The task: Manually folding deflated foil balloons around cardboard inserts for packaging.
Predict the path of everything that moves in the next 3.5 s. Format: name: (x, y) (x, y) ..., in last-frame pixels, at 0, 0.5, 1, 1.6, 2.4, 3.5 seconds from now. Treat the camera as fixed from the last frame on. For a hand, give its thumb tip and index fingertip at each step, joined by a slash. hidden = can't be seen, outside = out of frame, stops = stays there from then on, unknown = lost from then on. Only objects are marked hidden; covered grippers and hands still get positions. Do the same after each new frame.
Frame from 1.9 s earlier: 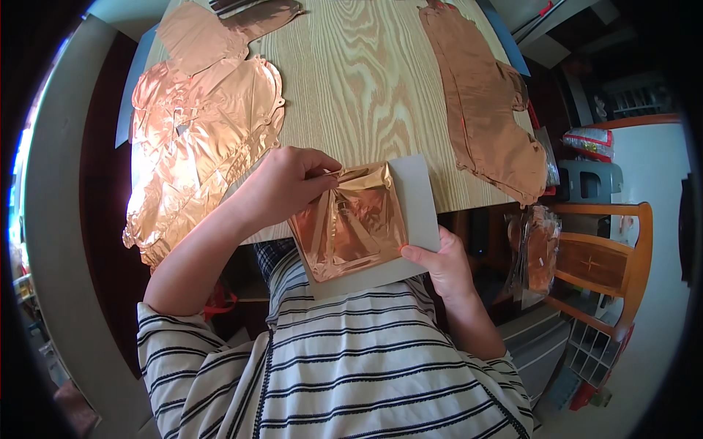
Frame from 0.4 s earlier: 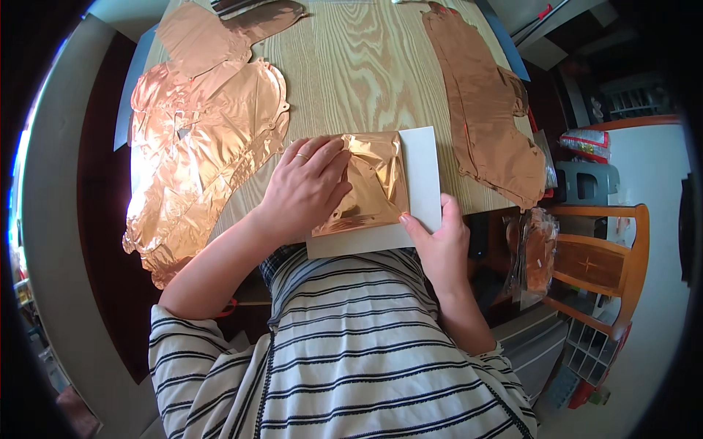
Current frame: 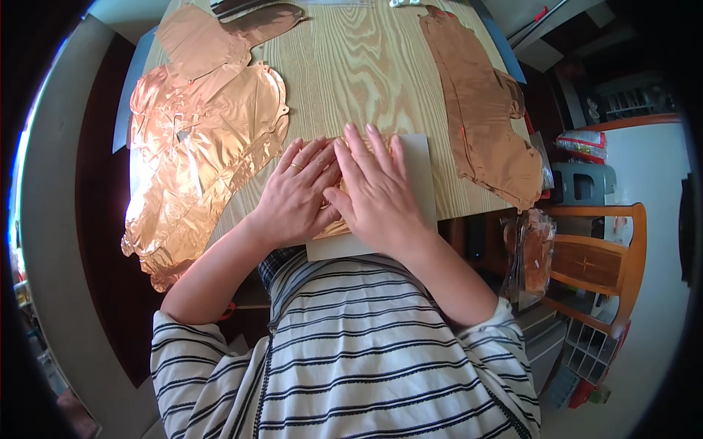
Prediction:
left hand: (342, 203)/(343, 154) (344, 208)/(332, 160) (299, 191)/(285, 147) (315, 168)/(307, 132) (343, 148)/(335, 130) (336, 149)/(326, 149)
right hand: (331, 195)/(346, 143) (360, 183)/(382, 132) (359, 182)/(382, 132) (360, 175)/(376, 130) (364, 175)/(379, 136) (417, 249)/(404, 257)

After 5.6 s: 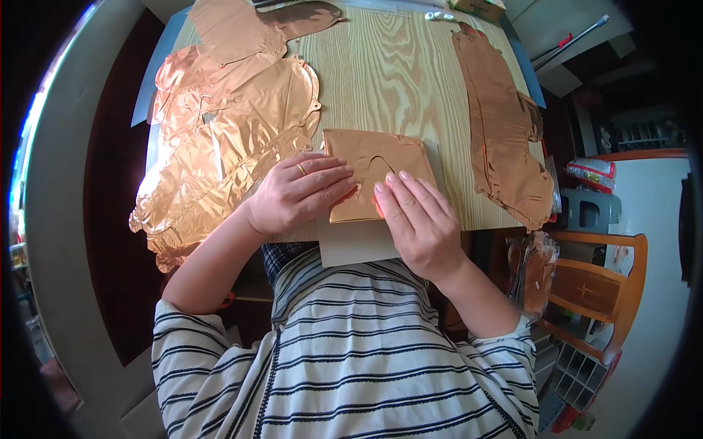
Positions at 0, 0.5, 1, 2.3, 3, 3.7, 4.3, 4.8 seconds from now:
folded rose-gold foil balloon: (378, 178) (382, 179) (381, 180) (373, 197) (367, 219) (365, 228) (382, 229) (388, 232)
white cardboard insert: (382, 203) (382, 203) (382, 203) (378, 217) (375, 242) (373, 252) (385, 264) (390, 265)
left hand: (343, 194)/(351, 180) (326, 172)/(341, 154) (327, 168)/(331, 157) (311, 247)/(302, 241) (330, 224)/(329, 198) (324, 218)/(335, 198) (330, 237)/(338, 226) (332, 241)/(323, 202)
right hand: (389, 208)/(384, 185) (389, 215)/(384, 192) (374, 224)/(363, 197) (376, 240)/(355, 221) (372, 267)/(356, 247) (385, 272)/(380, 246) (426, 216)/(421, 213) (438, 219)/(431, 203)

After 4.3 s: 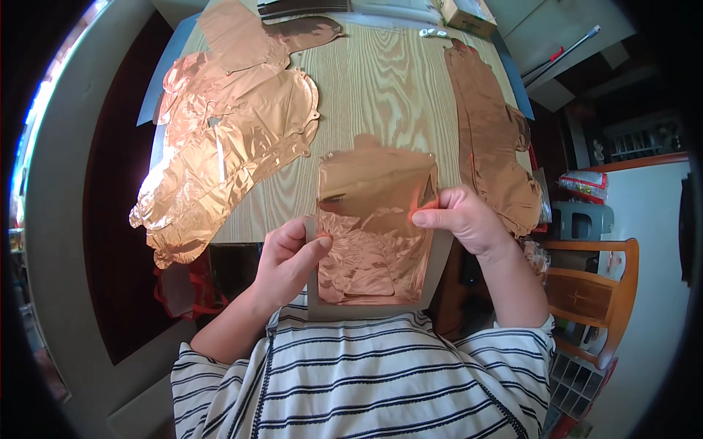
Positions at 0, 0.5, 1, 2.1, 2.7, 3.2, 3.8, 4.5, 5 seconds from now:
folded rose-gold foil balloon: (375, 228) (380, 230) (382, 237) (373, 265) (383, 235) (380, 196) (382, 195) (389, 196) (389, 194)
white cardboard insert: (377, 261) (382, 261) (385, 264) (376, 280) (391, 262) (385, 217) (390, 211) stops
left hand: (326, 235)/(333, 226) (327, 238)/(320, 201) (328, 237)/(331, 211) (318, 244)/(310, 237) (336, 183)/(320, 192) (379, 210)/(369, 152) (379, 230)/(372, 167) (383, 234)/(372, 166) (382, 224)/(372, 162)
right hand: (415, 216)/(412, 215) (427, 219)/(420, 205) (439, 236)/(430, 216) (420, 253)/(418, 240) (426, 196)/(429, 204) (406, 167)/(413, 172) (358, 202)/(372, 153) (446, 227)/(460, 223) (432, 239)/(427, 247)

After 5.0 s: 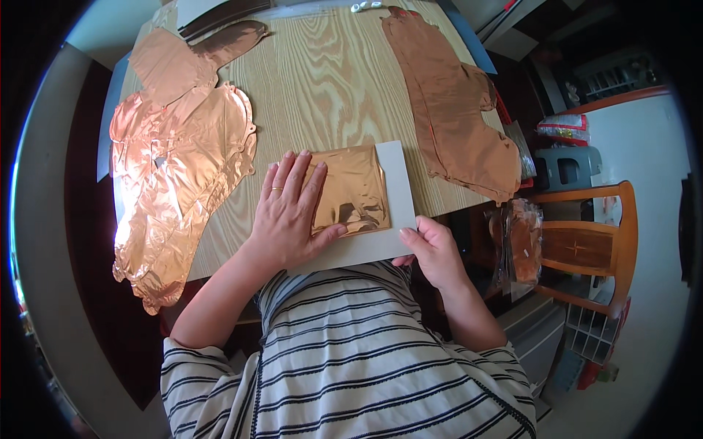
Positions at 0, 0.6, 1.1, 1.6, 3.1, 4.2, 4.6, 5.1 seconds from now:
folded rose-gold foil balloon: (344, 193) (340, 193) (336, 191) (326, 186) (326, 173) (315, 174) (320, 174) (328, 175)
white cardboard insert: (351, 209) (475, 181) (331, 150) (319, 167) stops
long flat copper foil balloon: (450, 105) (450, 105) (442, 103) (430, 106) stops
left hand: (343, 226)/(319, 163) (343, 232)/(319, 163) (345, 240)/(318, 162) (325, 221)/(288, 148) (325, 205)/(306, 150) (287, 138)/(285, 145) stops
right hand: (402, 228)/(399, 238) (523, 213)/(516, 208) (393, 162)/(401, 165) (342, 168)/(334, 137) (315, 136)/(321, 125) (314, 130)/(323, 131) (335, 122)/(348, 129) (331, 132)/(340, 133)

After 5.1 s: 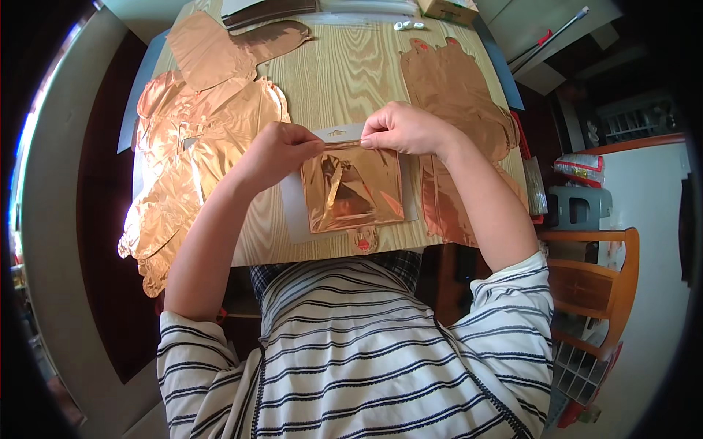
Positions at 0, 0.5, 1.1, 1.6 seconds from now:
left hand: (321, 147)/(316, 153) (313, 203)/(320, 158) (315, 231)/(330, 193) (312, 206)/(330, 176)

